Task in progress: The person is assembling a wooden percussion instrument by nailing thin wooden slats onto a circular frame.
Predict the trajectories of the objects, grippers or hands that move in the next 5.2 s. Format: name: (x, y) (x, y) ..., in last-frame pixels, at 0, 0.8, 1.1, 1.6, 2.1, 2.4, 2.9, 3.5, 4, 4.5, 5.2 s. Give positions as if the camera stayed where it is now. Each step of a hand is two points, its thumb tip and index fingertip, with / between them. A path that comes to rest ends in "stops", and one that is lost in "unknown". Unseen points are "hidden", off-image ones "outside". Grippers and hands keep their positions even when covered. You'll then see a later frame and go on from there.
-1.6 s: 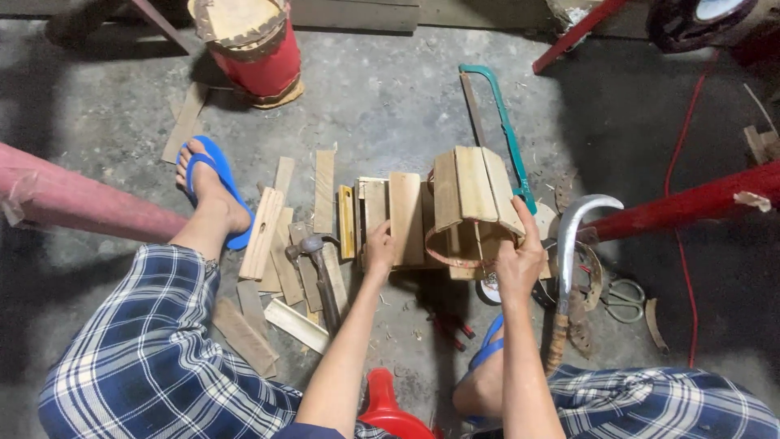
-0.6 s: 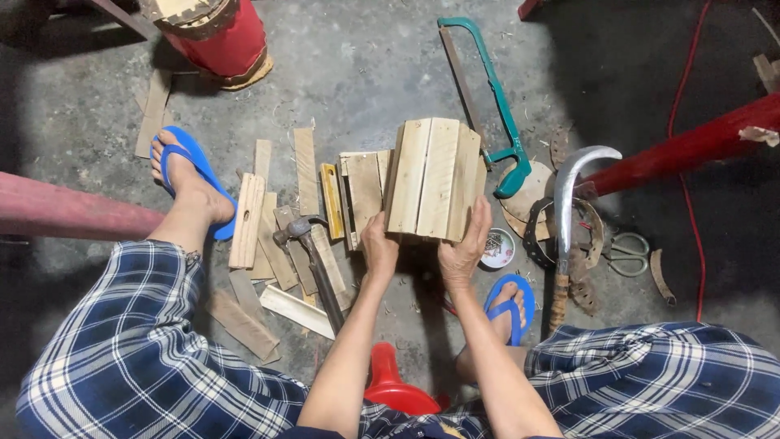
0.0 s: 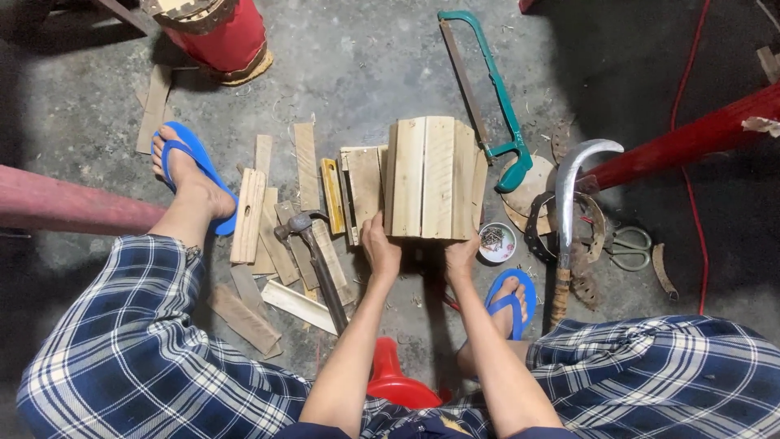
left hand: (389, 241)/(386, 219) (391, 242)/(389, 227) (397, 250)/(383, 229) (368, 215)/(385, 221) (385, 218)/(391, 219) (385, 213)/(371, 212) (366, 224)/(370, 221) (383, 227)/(384, 223) (391, 232)/(389, 226) (400, 249)/(378, 223) (400, 236)/(385, 219)
right hand: (439, 227)/(455, 213) (440, 219)/(459, 202) (437, 222)/(457, 204) (443, 232)/(449, 221) (443, 241)/(443, 223) (444, 242)/(444, 223) (444, 244)/(443, 228) (438, 236)/(442, 226) (447, 240)/(454, 223) (473, 208)/(476, 203) (489, 219)/(489, 212)

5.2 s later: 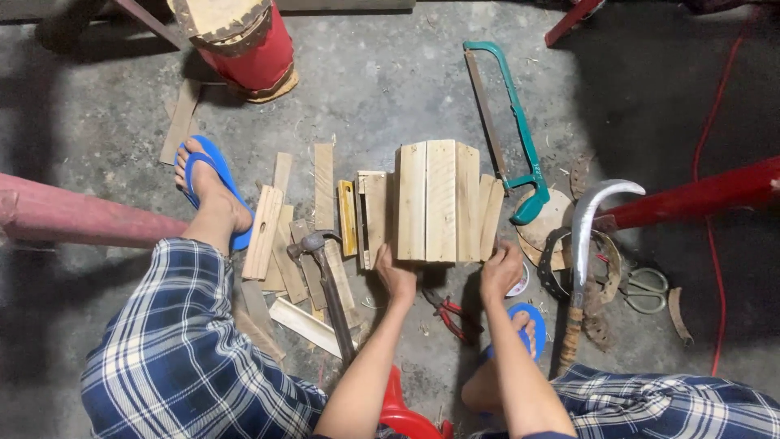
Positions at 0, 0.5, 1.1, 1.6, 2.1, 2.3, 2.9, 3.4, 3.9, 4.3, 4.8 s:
wooden slatted drum shell: (438, 202) (434, 203) (440, 205) (438, 205) (436, 204) (437, 203) (434, 215) stops
red-handled pliers: (447, 313) (447, 313) (447, 313) (447, 313) (447, 313) (447, 313) (447, 313) (447, 313) (447, 313) (447, 313) (445, 336)
left hand: (410, 263)/(397, 245) (410, 268)/(388, 246) (413, 263)/(396, 246) (409, 254)/(394, 244) (404, 272)/(391, 246) (403, 274)/(389, 256) (412, 279)/(413, 280) (408, 278)/(410, 279) (416, 276)/(417, 277) (423, 274)/(420, 275) (419, 271)/(423, 285)
right hand: (501, 251)/(501, 245) (442, 272)/(443, 277) (428, 259)/(430, 273) (426, 260)/(430, 275) (427, 254)/(434, 255) (430, 257)/(429, 273) (440, 268)/(441, 281) (449, 285)/(452, 293) (435, 290)/(439, 294) (442, 306)/(448, 290) (456, 348)/(465, 327)

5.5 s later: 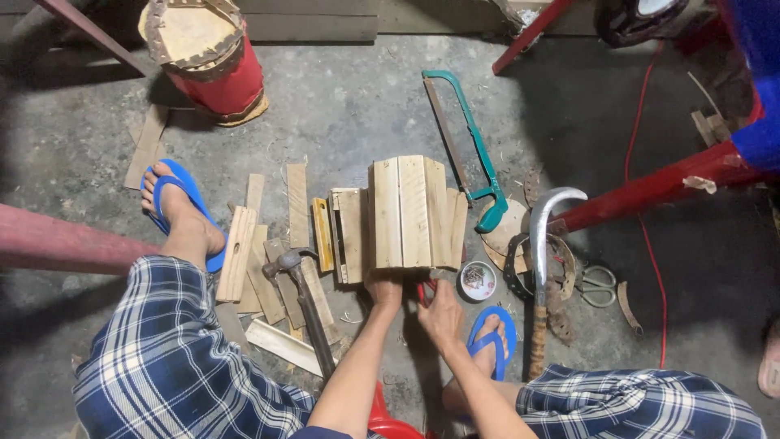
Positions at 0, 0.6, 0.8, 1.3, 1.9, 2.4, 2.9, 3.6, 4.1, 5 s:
red-handled pliers: (425, 288) (417, 282) (420, 279) (422, 281) (415, 283) (417, 280) (415, 279) (417, 276) (415, 275) (414, 283)
left hand: (395, 265)/(394, 263) (395, 261)/(394, 264) (396, 263)/(394, 265) (397, 264)/(396, 268) (393, 278)/(390, 283) (394, 286)/(392, 293) (394, 286)/(390, 293) (395, 285)/(391, 294) (401, 285)/(388, 286) (402, 264)/(396, 265)
right hand: (420, 299)/(433, 287) (417, 287)/(427, 286) (421, 285)/(433, 279) (421, 281)/(432, 279) (410, 293)/(425, 292) (416, 285)/(430, 278) (415, 282)/(425, 285) (415, 278)/(426, 281) (413, 282)/(420, 285) (410, 289)/(421, 290)

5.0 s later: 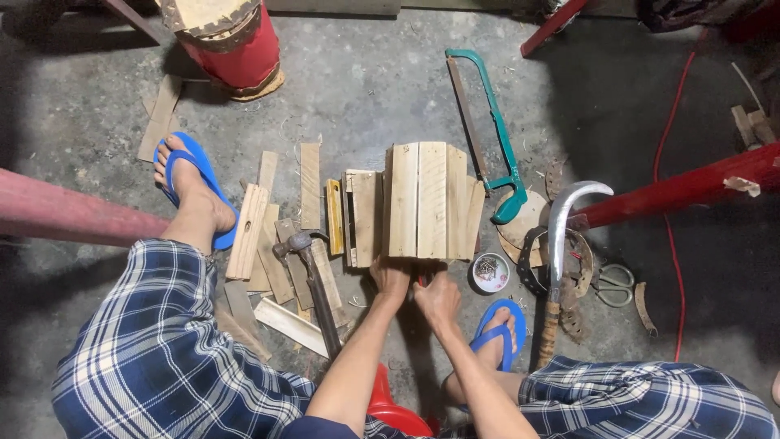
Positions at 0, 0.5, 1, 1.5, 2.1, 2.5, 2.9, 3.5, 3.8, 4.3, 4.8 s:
wooden slatted drum shell: (425, 202) (426, 201) (426, 200) (428, 201) (436, 202) (430, 202) (434, 197) (413, 193) (410, 229) (380, 261) (380, 257)
red-handled pliers: (422, 279) (422, 279) (430, 284) (428, 318) stops
left hand: (411, 258)/(404, 259) (397, 276)/(399, 282) (396, 278)/(397, 283) (395, 270)/(397, 268) (399, 265)/(385, 238) (401, 261)/(379, 235) (399, 238)/(389, 224) (375, 222)/(375, 212) (343, 216)/(362, 213) (359, 214)/(373, 210) (343, 233)/(351, 225)
right hand: (418, 285)/(429, 286) (420, 277)/(430, 287) (425, 290)/(435, 282) (442, 273)/(470, 245) (447, 256)/(455, 248) (445, 256)/(450, 250) (451, 250)/(454, 259) (488, 237)/(487, 226) (484, 235)/(477, 229) (489, 234)/(466, 234) (486, 236)/(477, 207)

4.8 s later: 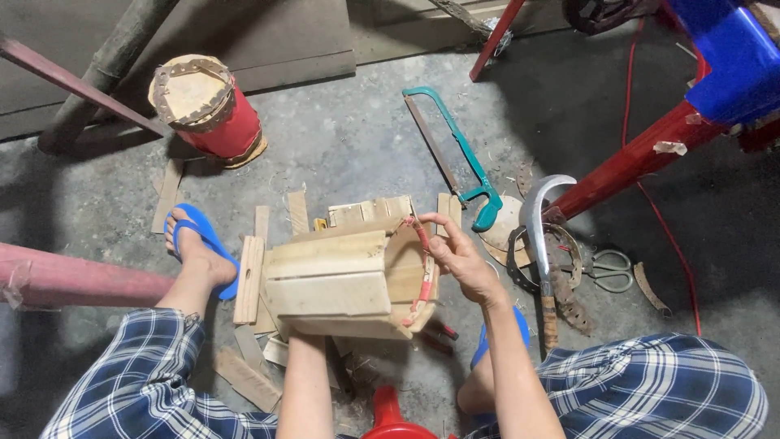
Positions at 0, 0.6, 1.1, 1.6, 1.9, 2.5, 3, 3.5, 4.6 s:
wooden slatted drum shell: (350, 277) (350, 280) (375, 255) (374, 224) stops
left hand: (320, 263)/(329, 254) (329, 230)/(333, 219) (329, 221)/(328, 203) (355, 280)/(341, 264) (379, 295)/(356, 266) (373, 287)/(358, 275) (371, 285)/(350, 266) (370, 288)/(350, 270) (368, 294)/(346, 280)
right hand: (427, 237)/(419, 213) (424, 263)/(427, 262) (424, 259)/(429, 250) (415, 271)/(420, 257) (411, 272)/(416, 268) (407, 282)/(416, 267) (410, 276)/(413, 265) (414, 278)/(418, 267) (415, 277)/(419, 270)

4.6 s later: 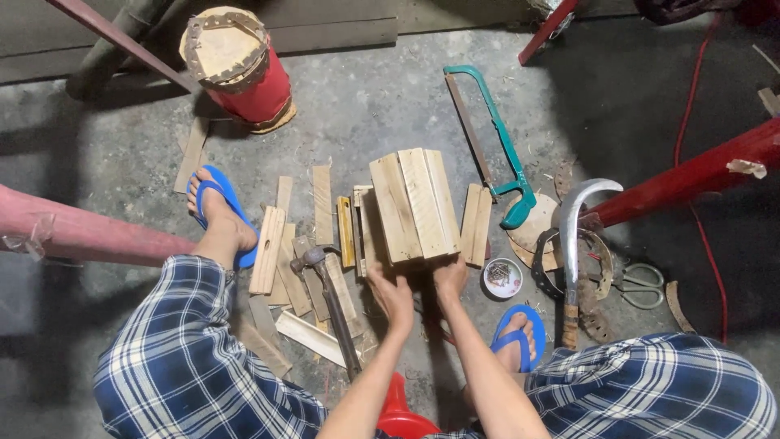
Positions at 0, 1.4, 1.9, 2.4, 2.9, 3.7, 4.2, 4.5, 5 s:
small white bowl of nails: (502, 277) (502, 277) (500, 273) (497, 251) (435, 207) stops
left hand: (400, 277)/(380, 261) (424, 290)/(424, 287) (426, 281)/(427, 285) (428, 283)/(429, 286) (430, 279)/(434, 284) (407, 204)/(384, 176) (416, 214)/(413, 191) stops
right hand: (446, 264)/(450, 258) (443, 265)/(443, 256) (516, 279)/(533, 273) (507, 272)/(509, 265) (448, 224)/(454, 217) (441, 225)/(446, 219) (445, 220)/(453, 209) (462, 214)/(431, 216) (449, 213)/(431, 218)

